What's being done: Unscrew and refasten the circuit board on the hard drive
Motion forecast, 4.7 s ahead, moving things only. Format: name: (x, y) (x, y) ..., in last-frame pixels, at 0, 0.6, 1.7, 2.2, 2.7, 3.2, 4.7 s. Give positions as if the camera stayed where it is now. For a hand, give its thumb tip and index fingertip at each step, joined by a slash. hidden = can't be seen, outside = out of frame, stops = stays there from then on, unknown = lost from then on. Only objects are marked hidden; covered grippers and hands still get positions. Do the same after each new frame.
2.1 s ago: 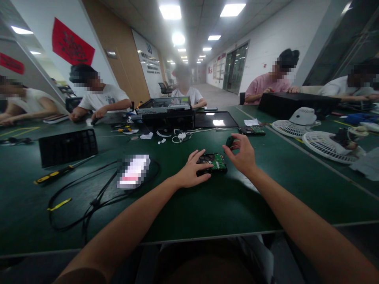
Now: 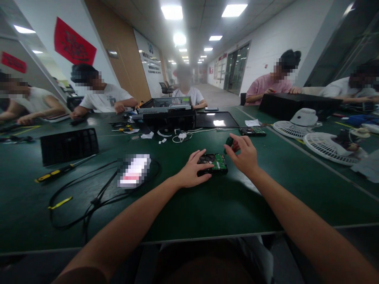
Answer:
green-handled screwdriver: (229, 144) (230, 143) (228, 144) (252, 138) (258, 149) (257, 149) (234, 155)
left hand: (209, 177)/(213, 167) (209, 177)/(213, 166) (209, 177)/(213, 166) (209, 177)/(213, 166) (209, 176)/(212, 164) (204, 174)/(200, 150) (209, 174)/(201, 153)
right hand: (228, 146)/(229, 134) (226, 146)/(231, 134) (226, 148)/(232, 133) (250, 137)/(255, 126) (255, 152)/(257, 146) (254, 152)/(255, 149) (226, 158)/(226, 159)

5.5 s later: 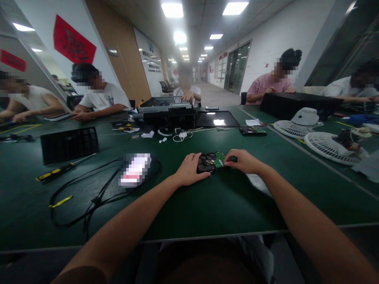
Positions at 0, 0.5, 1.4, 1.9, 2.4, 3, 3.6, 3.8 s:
green-handled screwdriver: (234, 159) (235, 159) (244, 154) (238, 146) (235, 145) stops
left hand: (210, 174)/(202, 153) (210, 174)/(202, 153) (210, 174)/(202, 154) (210, 172)/(199, 152) (211, 172)/(216, 161) (209, 171)/(215, 161) (216, 171)/(221, 162) (213, 170)/(220, 163)
right hand: (226, 164)/(226, 163) (227, 163)/(226, 163) (237, 144)/(235, 143) (235, 141)/(235, 139) (233, 142)/(234, 140) (232, 143)/(233, 140) (231, 144)/(232, 141) (230, 145)/(232, 141)

